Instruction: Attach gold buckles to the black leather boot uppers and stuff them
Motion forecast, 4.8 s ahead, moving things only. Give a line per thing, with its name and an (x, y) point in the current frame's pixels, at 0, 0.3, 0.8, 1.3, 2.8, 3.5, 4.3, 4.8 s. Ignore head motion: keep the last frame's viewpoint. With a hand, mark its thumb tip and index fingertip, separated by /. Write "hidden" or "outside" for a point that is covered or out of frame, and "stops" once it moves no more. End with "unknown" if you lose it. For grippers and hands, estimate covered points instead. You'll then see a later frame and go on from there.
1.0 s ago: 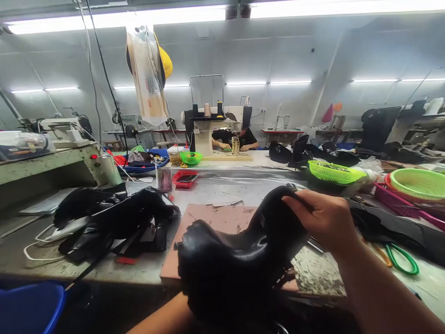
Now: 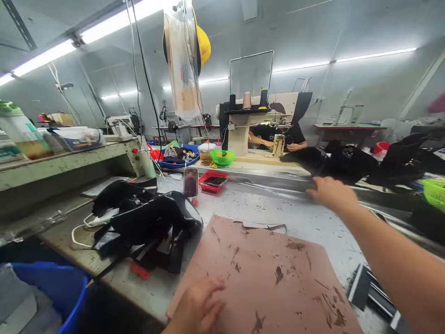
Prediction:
black leather boot upper: (152, 221) (169, 218) (240, 258) (269, 329) outside outside outside hidden
left hand: (220, 302)/(226, 289) (170, 215)/(173, 192) (253, 305)/(273, 284) outside/(224, 314) outside outside outside outside
right hand: (308, 190)/(314, 183) (270, 241)/(266, 243) (294, 274)/(286, 248) outside outside outside outside unknown

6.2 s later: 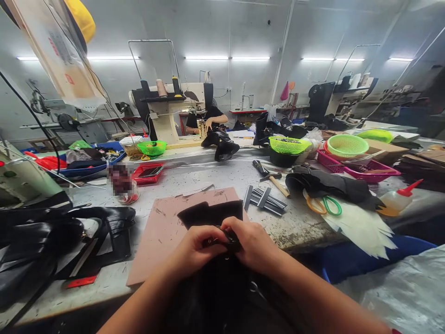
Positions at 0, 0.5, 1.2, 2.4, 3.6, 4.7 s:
black leather boot upper: (221, 264) (228, 264) (225, 266) (219, 266) (212, 275) (213, 274)
left hand: (225, 247)/(227, 245) (229, 251)/(231, 251) (228, 250)/(232, 248) (220, 236)/(220, 235) (220, 247)/(218, 232) (220, 248)/(224, 237)
right hand: (231, 241)/(222, 234) (231, 223)/(231, 218) (236, 225)/(231, 225) (224, 241)/(229, 232) (221, 261)/(227, 239) (222, 253)/(219, 250)

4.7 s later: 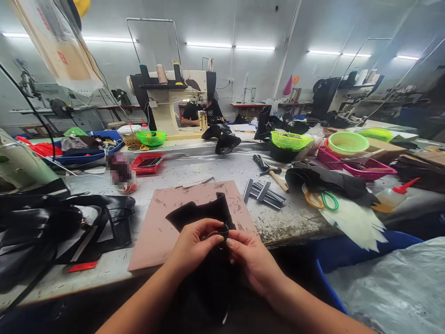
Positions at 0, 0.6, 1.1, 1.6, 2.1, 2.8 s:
black leather boot upper: (214, 260) (215, 261) (221, 256) (222, 251) (218, 230) (219, 163)
left hand: (222, 236)/(225, 226) (221, 235)/(222, 229) (221, 243)/(221, 231) (228, 240)/(225, 242) (213, 222)/(208, 218) (183, 186)/(205, 183)
right hand: (224, 240)/(220, 238) (228, 244)/(221, 245) (226, 236)/(227, 240) (228, 223)/(232, 235) (240, 221)/(225, 211) (253, 193)/(244, 164)

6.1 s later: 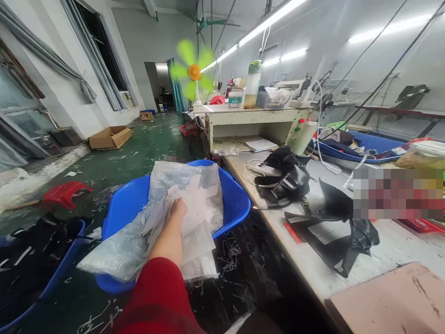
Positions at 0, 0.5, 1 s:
pale stiffener insert: hidden (184, 203) (250, 267)
left hand: (190, 204)/(187, 201) (190, 205)/(188, 203) (251, 233)/(252, 234)

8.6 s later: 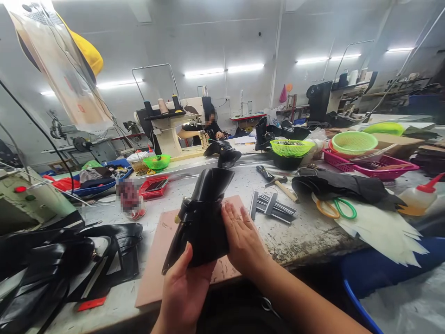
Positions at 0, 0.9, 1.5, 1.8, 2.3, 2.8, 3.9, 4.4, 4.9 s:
black leather boot upper: (202, 223) (197, 222) (197, 204) (192, 242) (199, 254) (205, 243) stops
black adhesive strip with gray backing: hidden hidden hidden hidden hidden hidden (249, 208) (211, 261) (208, 291)
left hand: (194, 241)/(193, 223) (209, 234)/(216, 223) (204, 230)/(215, 222) (239, 293)/(245, 281) (206, 269)/(204, 273) (209, 242)/(211, 240) (205, 261)/(211, 254) (211, 257)/(210, 269) (207, 283)/(205, 293)
right hand: (230, 235)/(222, 208) (224, 227)/(213, 212) (222, 210)/(210, 194) (218, 225)/(204, 225) (206, 235)/(205, 244) (229, 220)/(226, 218) (240, 197)/(241, 193) (214, 264)/(213, 269) (215, 289)/(220, 295)

